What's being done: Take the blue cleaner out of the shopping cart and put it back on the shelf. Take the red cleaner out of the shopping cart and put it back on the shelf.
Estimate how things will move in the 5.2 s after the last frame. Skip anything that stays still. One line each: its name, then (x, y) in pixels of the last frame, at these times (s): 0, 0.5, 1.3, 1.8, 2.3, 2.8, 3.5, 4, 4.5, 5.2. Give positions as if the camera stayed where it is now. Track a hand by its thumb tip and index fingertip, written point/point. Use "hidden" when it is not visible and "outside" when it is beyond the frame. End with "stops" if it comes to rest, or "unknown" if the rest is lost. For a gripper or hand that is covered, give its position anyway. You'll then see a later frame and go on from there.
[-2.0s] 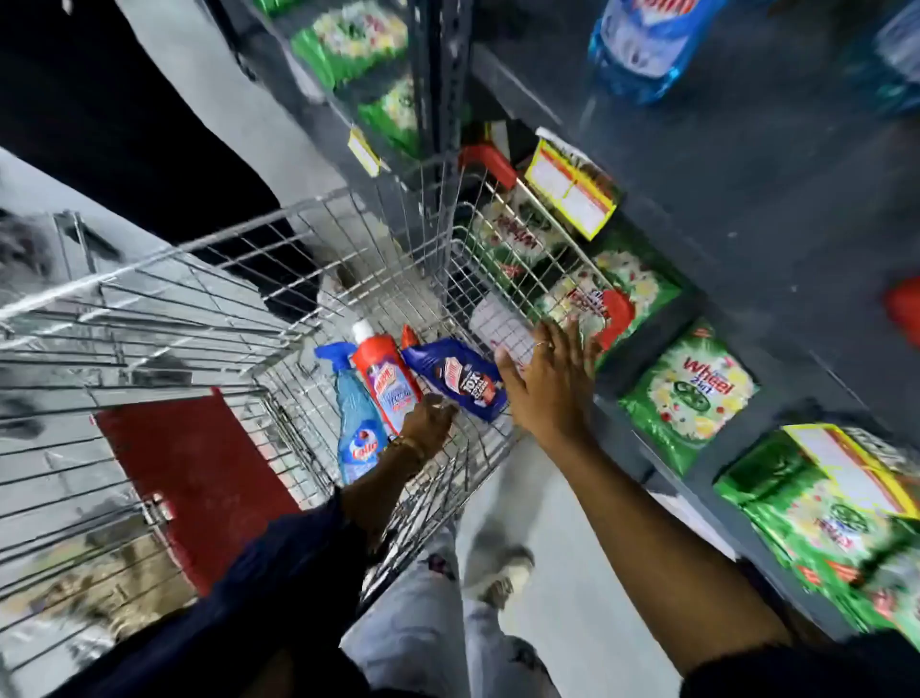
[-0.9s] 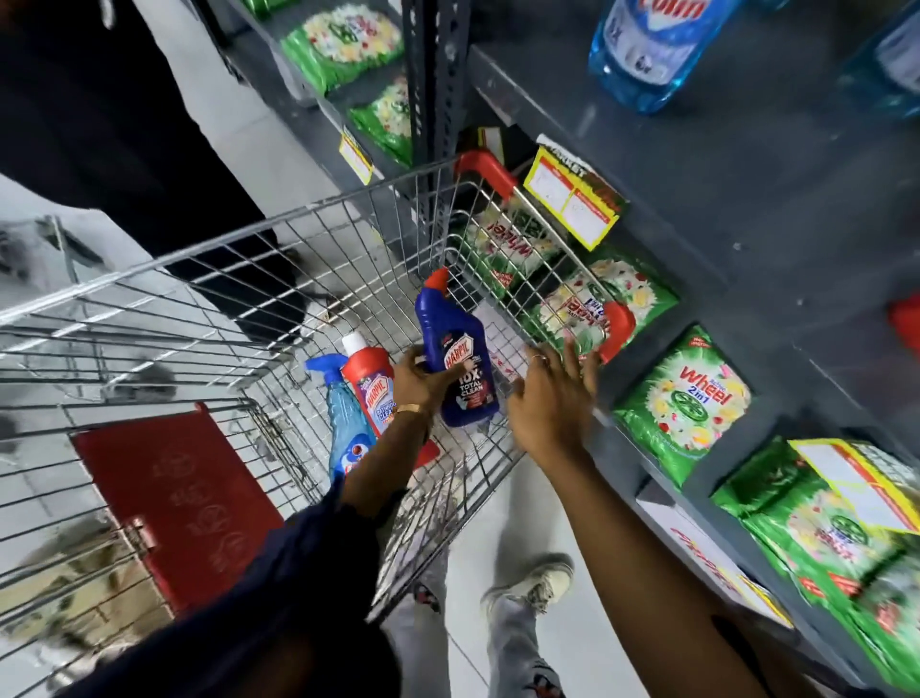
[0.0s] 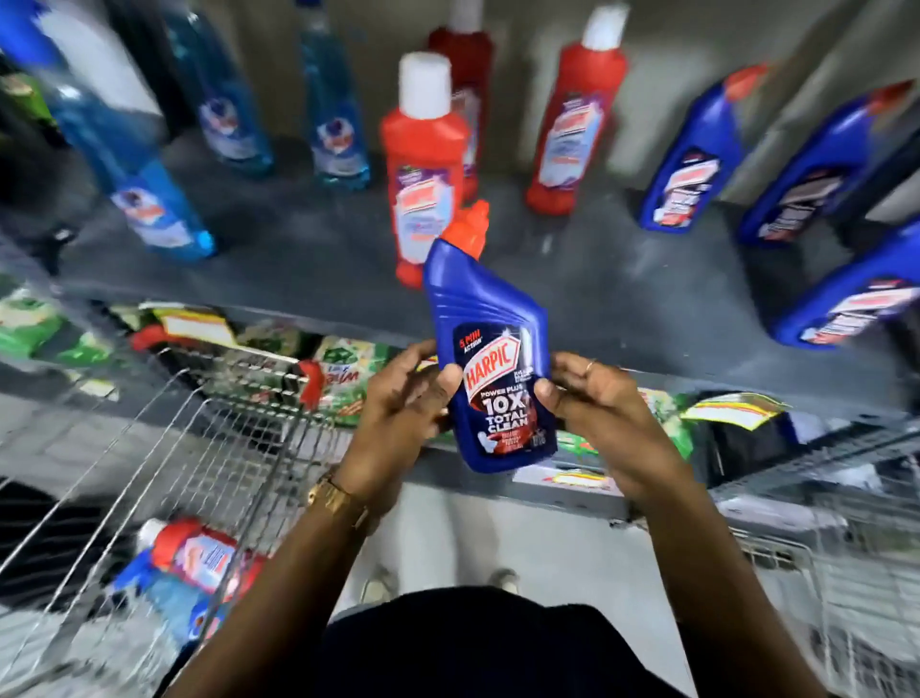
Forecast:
dark blue Harpic toilet cleaner bottle: (490, 355) (700, 273) (724, 277) stops
red Harpic bathroom cleaner bottle: (204, 557) (204, 557) (204, 557) (204, 557) (204, 557) (204, 553) (107, 491) (340, 400) (515, 301) (593, 223)
left hand: (457, 369)/(465, 347) (680, 282)/(704, 263) (630, 257)/(584, 189) (181, 393)/(101, 397) (193, 565)/(160, 584) (244, 541)/(224, 567) (170, 517)/(116, 498) (309, 423)/(324, 409) (483, 326)/(493, 308) (558, 240)/(558, 230)
right hand: (536, 389)/(524, 364) (730, 313)/(735, 286) (671, 346)/(701, 318) (303, 430)/(294, 421) (213, 530)/(213, 514) (234, 537)/(218, 512) (165, 462)/(158, 461) (382, 391)/(368, 382) (545, 325)/(530, 307) (617, 244)/(616, 220)

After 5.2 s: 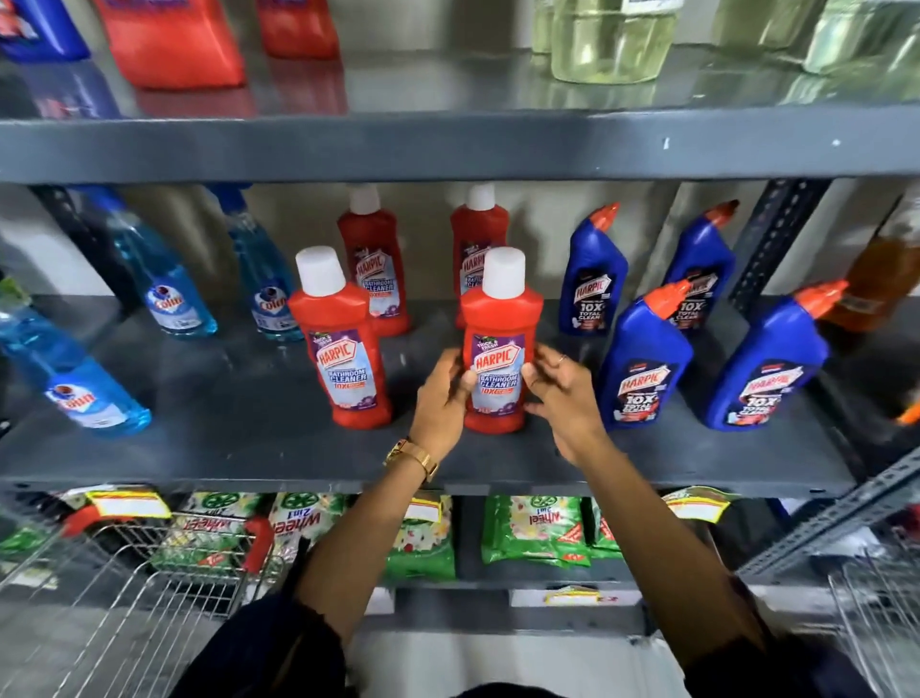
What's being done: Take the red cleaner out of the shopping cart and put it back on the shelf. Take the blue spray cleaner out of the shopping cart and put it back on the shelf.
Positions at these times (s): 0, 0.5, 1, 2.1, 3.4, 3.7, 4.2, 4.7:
blue Colin spray bottle: outside outside outside outside (280, 569) (247, 482) (209, 342) (242, 326)
left hand: (472, 371)/(473, 359) (413, 420)/(415, 398) outside outside (240, 614)/(285, 589) (212, 542)/(239, 503) (180, 391)/(187, 364) (220, 379)/(209, 350)
right hand: (523, 368)/(519, 346) (504, 401)/(527, 372) outside outside (326, 564)/(314, 577) (296, 502)/(281, 508) (242, 376)/(251, 363) (260, 388)/(277, 370)

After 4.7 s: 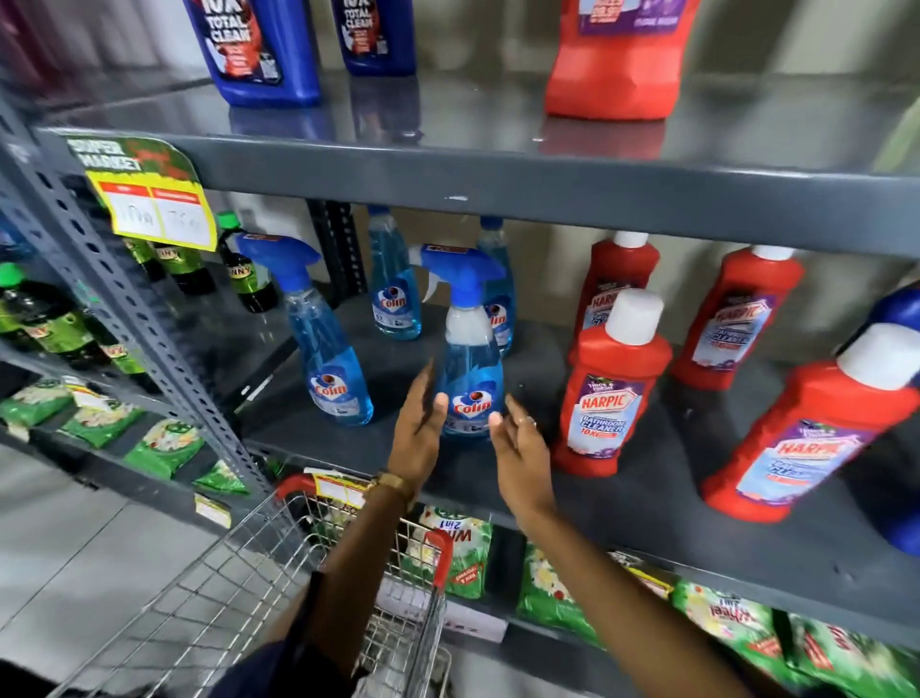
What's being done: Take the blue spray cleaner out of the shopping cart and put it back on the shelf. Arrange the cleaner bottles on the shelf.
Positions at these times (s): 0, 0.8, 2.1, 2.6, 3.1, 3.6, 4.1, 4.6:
dark blue Harpic toilet cleaner bottle: (907, 525) (907, 525) (907, 525) (907, 525) (907, 525) outside outside outside
red Harpic bathroom cleaner bottle: (805, 436) (805, 436) (783, 425) (782, 425) (790, 431) (794, 428) (778, 425) (779, 425)
blue Colin spray bottle: (470, 353) (448, 367) stops
red Harpic bathroom cleaner bottle: (608, 393) (585, 391) (584, 391) (573, 388) stops
left hand: (442, 402)/(430, 369) (491, 434)/(411, 383) (592, 479)/(496, 416) (606, 457)/(522, 404) (631, 469)/(515, 415) (796, 515)/(676, 427) (768, 499)/(673, 427) (774, 503)/(676, 431)
right hand: (487, 421)/(494, 401) (528, 452)/(585, 430) (677, 471)/(750, 471) (680, 476)/(747, 473) (696, 488)/(789, 469) (860, 512)/outside (849, 505)/outside (849, 514)/outside

